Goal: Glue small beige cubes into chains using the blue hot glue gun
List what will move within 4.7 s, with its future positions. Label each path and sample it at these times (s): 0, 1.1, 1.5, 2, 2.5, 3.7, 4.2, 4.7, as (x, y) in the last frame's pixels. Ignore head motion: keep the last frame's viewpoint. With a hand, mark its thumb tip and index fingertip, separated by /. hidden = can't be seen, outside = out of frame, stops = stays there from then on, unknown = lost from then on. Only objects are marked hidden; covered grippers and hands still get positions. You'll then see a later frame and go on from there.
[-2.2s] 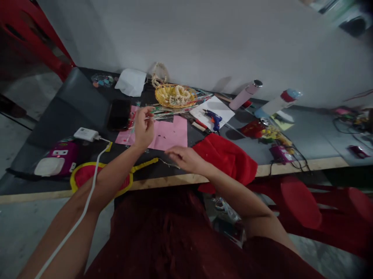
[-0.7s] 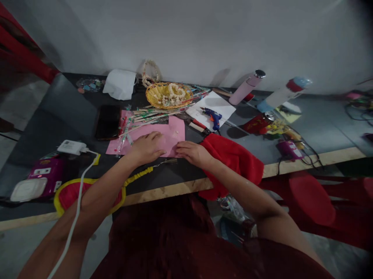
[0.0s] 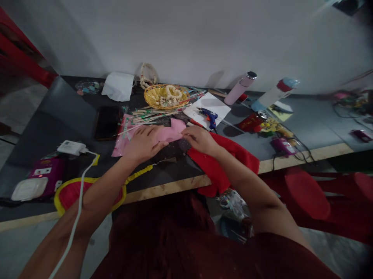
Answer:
pink paper sheet: (159, 134) (168, 127) (167, 141) (172, 133) (169, 145) (166, 150) (171, 157) (161, 163)
pink fan with yellow rim and handle: (89, 196) (89, 196) (89, 196) (89, 196) (89, 196) (94, 205) (80, 200) (80, 200)
left hand: (165, 143)/(163, 128) (157, 138)/(158, 138) (166, 156)/(170, 155) (162, 140)/(162, 138) (168, 163)/(169, 160) (118, 153)/(123, 143) (166, 162)/(174, 158) (165, 155)/(167, 153)
right hand: (184, 137)/(181, 137) (170, 166)/(166, 156) (168, 179)/(163, 169) (197, 153)/(192, 149) (157, 193)/(156, 188) (182, 170)/(178, 159) (204, 157)/(202, 160) (190, 120)/(191, 126)

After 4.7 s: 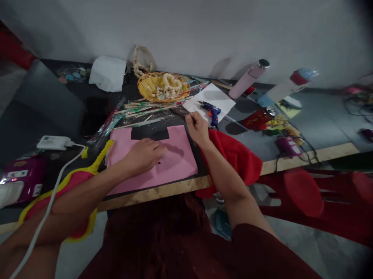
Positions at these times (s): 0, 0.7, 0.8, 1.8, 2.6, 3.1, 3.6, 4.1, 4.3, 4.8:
left hand: (161, 155)/(162, 152) (156, 139)/(150, 144) (156, 140)/(153, 144) (161, 152)/(169, 138) (156, 144)/(161, 133) (157, 143)/(162, 134) (157, 150)/(170, 142) (160, 140)/(157, 119) (160, 141)/(158, 123) (144, 124)/(146, 128)
right hand: (189, 116)/(190, 122) (194, 116)/(193, 115) (195, 115)/(193, 112) (174, 116)/(170, 117) (144, 142)/(145, 139) (198, 103)/(195, 119) (162, 126)/(163, 136) (177, 113)/(170, 122) (178, 114)/(154, 124) (183, 118)/(158, 115)

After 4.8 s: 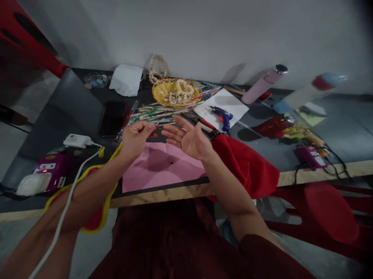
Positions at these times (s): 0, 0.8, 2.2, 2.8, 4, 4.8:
beige cube heart with tassel: (184, 88) (184, 88) (180, 89) (177, 87) (147, 117) (151, 116)
left hand: (157, 127)/(158, 131) (160, 130)/(160, 131) (158, 147)/(165, 139) (157, 149)/(166, 140) (160, 154)/(165, 150) (148, 140)/(158, 130)
right hand: (195, 123)/(171, 119) (196, 119)/(184, 121) (183, 92)/(182, 90) (183, 86)/(180, 87) (155, 122)/(152, 119) (200, 136)/(200, 141)

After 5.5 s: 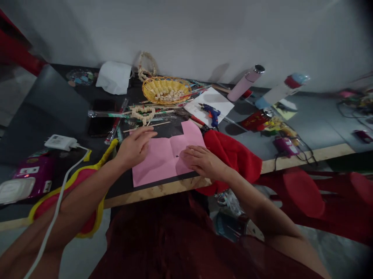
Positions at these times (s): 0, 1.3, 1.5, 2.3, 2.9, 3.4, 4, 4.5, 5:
yellow wicker basket: (167, 90) (166, 89) (167, 89) (172, 77) (165, 86) stops
yellow pencil with striped end: hidden hidden hidden hidden hidden hidden hidden (189, 90) (214, 77)
long teal plastic-wrapped stick: (110, 114) (110, 114) (110, 114) (110, 114) (110, 114) (110, 114) (122, 112) (103, 114) (109, 128)
left hand: (148, 142)/(157, 135) (140, 137)/(145, 127) (142, 138)/(146, 129) (143, 140)/(148, 132) (140, 137)/(147, 129) (134, 130)/(136, 114) (142, 127)/(140, 108) (139, 118)/(145, 112) (138, 115)/(143, 114)
right hand: (191, 166)/(182, 159) (163, 104)/(158, 97) (166, 101)/(164, 102) (175, 86)/(173, 87) (192, 86)/(189, 89) (187, 93)/(187, 94) (197, 93)/(195, 92) (194, 95)/(192, 96) (222, 70)/(217, 73)

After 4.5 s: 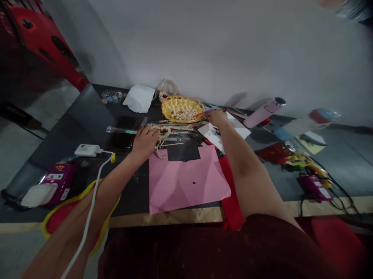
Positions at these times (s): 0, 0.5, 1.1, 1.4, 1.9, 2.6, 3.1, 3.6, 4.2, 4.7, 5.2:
beige cube heart with tassel: (161, 134) (162, 129) (178, 187) (171, 180) (169, 178) (168, 181) (178, 179) (178, 176) (169, 174) stops
yellow pencil with striped end: (205, 113) (231, 105) (243, 147) (219, 169) (211, 159) (214, 156) (197, 163) (200, 163) (194, 150) (185, 144) (205, 168)
long teal plastic-wrapped stick: (125, 131) (128, 144) (138, 146) stops
left hand: (156, 137)/(162, 132) (155, 135)/(160, 133) (163, 188)/(173, 189) (163, 183)/(171, 180) (164, 183)/(168, 164) (163, 185)/(169, 172) (175, 184)/(177, 167) (171, 184)/(177, 163) (162, 182)/(168, 165) (162, 179)/(168, 170) (163, 179)/(169, 170)
right hand: (209, 118)/(208, 118) (241, 99)/(235, 101) (262, 124)/(256, 132) (214, 166)/(213, 169) (202, 162)/(196, 164) (206, 163)/(201, 164) (195, 170)/(194, 173) (198, 170)/(195, 173) (188, 152)/(183, 155) (179, 147)/(178, 152) (197, 168)/(193, 169)

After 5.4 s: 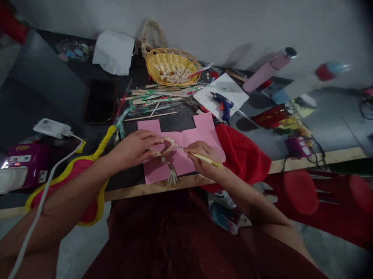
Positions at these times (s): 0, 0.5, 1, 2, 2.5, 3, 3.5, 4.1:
yellow pencil with striped end: (199, 156) (180, 185) (199, 161) (174, 139) (182, 111) (132, 136) (129, 122) (159, 112)
left hand: (157, 152)/(163, 142) (156, 152)/(163, 142) (156, 152)/(164, 142) (154, 149)/(160, 146) (160, 171)/(167, 160) (158, 170)/(167, 158) (161, 168)/(167, 157) (160, 167)/(168, 156)
right hand: (188, 155)/(183, 154) (171, 174)/(169, 173) (183, 161)/(178, 162) (162, 148)/(160, 150) (171, 120)/(169, 127) (129, 147)/(138, 148) (123, 130)/(132, 132) (153, 111)/(157, 117)

